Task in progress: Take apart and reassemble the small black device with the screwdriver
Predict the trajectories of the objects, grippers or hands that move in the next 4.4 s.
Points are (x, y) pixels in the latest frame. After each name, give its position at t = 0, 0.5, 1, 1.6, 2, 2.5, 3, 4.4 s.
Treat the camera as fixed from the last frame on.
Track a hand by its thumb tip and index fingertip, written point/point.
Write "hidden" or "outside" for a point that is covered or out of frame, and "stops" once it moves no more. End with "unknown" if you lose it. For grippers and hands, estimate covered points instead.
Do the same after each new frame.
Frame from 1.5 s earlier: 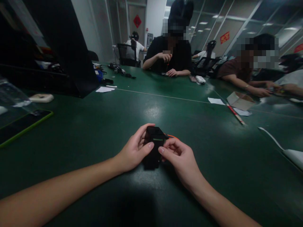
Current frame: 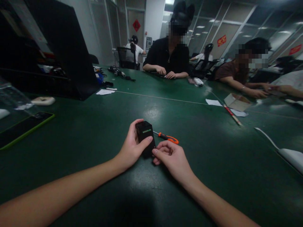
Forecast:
small black device: (146, 139) (149, 138) (155, 133) (145, 123) (144, 120) (143, 119) stops
orange and black screwdriver: (167, 137) (167, 137) (167, 137) (169, 138) (182, 137) (177, 139) (174, 139) (175, 141)
left hand: (152, 136)/(144, 121) (158, 142)/(155, 129) (158, 141)/(162, 135) (148, 126)/(149, 129) (148, 124)/(145, 126) (146, 124)/(144, 126) (145, 124)/(143, 123) (142, 123)/(142, 126)
right hand: (151, 149)/(156, 149) (152, 150)/(155, 142) (157, 144)/(162, 146) (169, 140)/(169, 138) (186, 139)/(188, 132) (181, 144)/(182, 135) (179, 145)/(177, 140) (176, 147)/(180, 136)

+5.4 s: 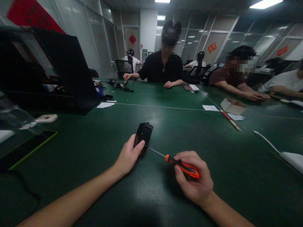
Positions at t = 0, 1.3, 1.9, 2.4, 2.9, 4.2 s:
small black device: (143, 138) (144, 138) (144, 139) (148, 145) (151, 150) (148, 146)
orange and black screwdriver: (177, 163) (181, 162) (183, 163) (194, 159) (187, 167) (209, 186)
left hand: (144, 140)/(145, 139) (146, 141)/(145, 142) (146, 142)/(145, 144) (149, 149)/(148, 151) (153, 153)/(150, 154) (149, 149)/(148, 150)
right hand: (177, 166)/(181, 159) (179, 170)/(185, 159) (182, 169)/(194, 157) (194, 160)/(211, 150) (187, 169)/(200, 164) (203, 184)/(225, 190)

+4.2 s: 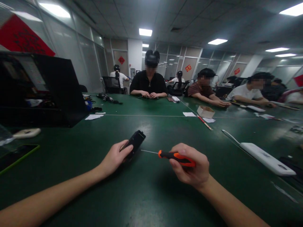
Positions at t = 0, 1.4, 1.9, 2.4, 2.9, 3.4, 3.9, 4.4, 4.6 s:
small black device: (134, 144) (127, 166) (125, 163) (123, 164) (124, 161) (124, 154) (122, 150) (121, 151) (121, 153)
orange and black screwdriver: (171, 156) (154, 168) (153, 176) (151, 177) (146, 161) (151, 159) (148, 163) stops
left hand: (134, 146)/(134, 150) (128, 166)/(125, 171) (126, 166)/(124, 169) (124, 165)/(124, 169) (125, 163)/(126, 163) (126, 159)/(124, 156) (124, 158)/(121, 151) (125, 159)/(122, 152) (126, 161)/(123, 154)
right hand: (171, 159)/(175, 151) (154, 172)/(156, 168) (157, 181)/(159, 186) (158, 181)/(154, 186) (149, 171)/(145, 172) (151, 162)/(148, 154) (145, 167)/(142, 160) (146, 168)/(141, 162) (147, 167)/(142, 161)

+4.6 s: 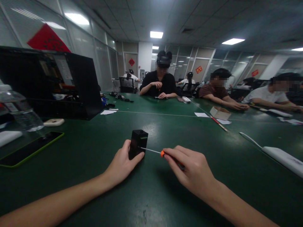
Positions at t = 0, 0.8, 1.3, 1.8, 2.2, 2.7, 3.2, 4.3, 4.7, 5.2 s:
small black device: (138, 144) (140, 147) (151, 163) (151, 170) (153, 172) (155, 166) (156, 167) (155, 165) (157, 159) (148, 153)
orange and black screwdriver: (167, 156) (166, 160) (167, 154) (166, 157) (165, 155) (166, 152) (166, 153) (167, 151) (169, 149) (166, 144)
left hand: (143, 152)/(139, 146) (144, 152)/(144, 148) (154, 168)/(154, 165) (153, 165)/(155, 171) (138, 149)/(134, 158) unknown
right hand: (168, 158)/(162, 153) (164, 162)/(159, 154) (155, 159)/(156, 160) (154, 165)/(162, 169) (155, 159)/(160, 164) (158, 155)/(163, 161) (158, 154)/(163, 160) (159, 153)/(164, 160) (161, 151)/(161, 155) (166, 143)/(162, 145)

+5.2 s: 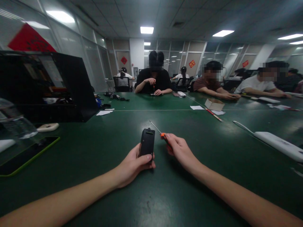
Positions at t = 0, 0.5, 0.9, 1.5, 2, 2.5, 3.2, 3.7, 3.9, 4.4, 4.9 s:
small black device: (147, 147) (143, 143) (142, 142) (135, 137) (134, 136) (143, 147) (143, 149) (142, 148) (144, 148) stops
orange and black screwdriver: (164, 137) (181, 142) (174, 147) (169, 143) (167, 148) (165, 157) (163, 154) (161, 153) (160, 155) stops
left hand: (153, 156)/(153, 149) (150, 152)/(147, 148) (150, 151)/(145, 148) (144, 144)/(139, 143) (141, 141)/(141, 140) (148, 153)/(151, 145) (153, 160)/(149, 144) (153, 161)/(150, 146) (153, 161)/(152, 145) (154, 166)/(152, 151) (154, 162)/(152, 149)
right hand: (164, 136)/(161, 139) (183, 143)/(189, 135) (176, 148)/(176, 144) (170, 146)/(165, 137) (166, 150)/(159, 145) (150, 164)/(160, 165) (152, 163)/(149, 148) (151, 165)/(148, 153) (150, 166)/(148, 154) (149, 173)/(147, 158) (150, 169)/(148, 157)

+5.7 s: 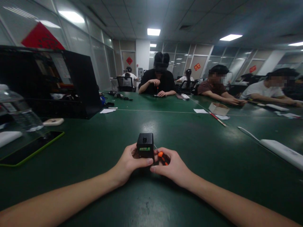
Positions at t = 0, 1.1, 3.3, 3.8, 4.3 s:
small black device: (145, 148) (145, 147) (149, 162) stops
orange and black screwdriver: (161, 155) (162, 155) hidden (171, 157) hidden
left hand: (154, 162)/(154, 151) (154, 161)/(153, 148) (157, 169)/(157, 158) stops

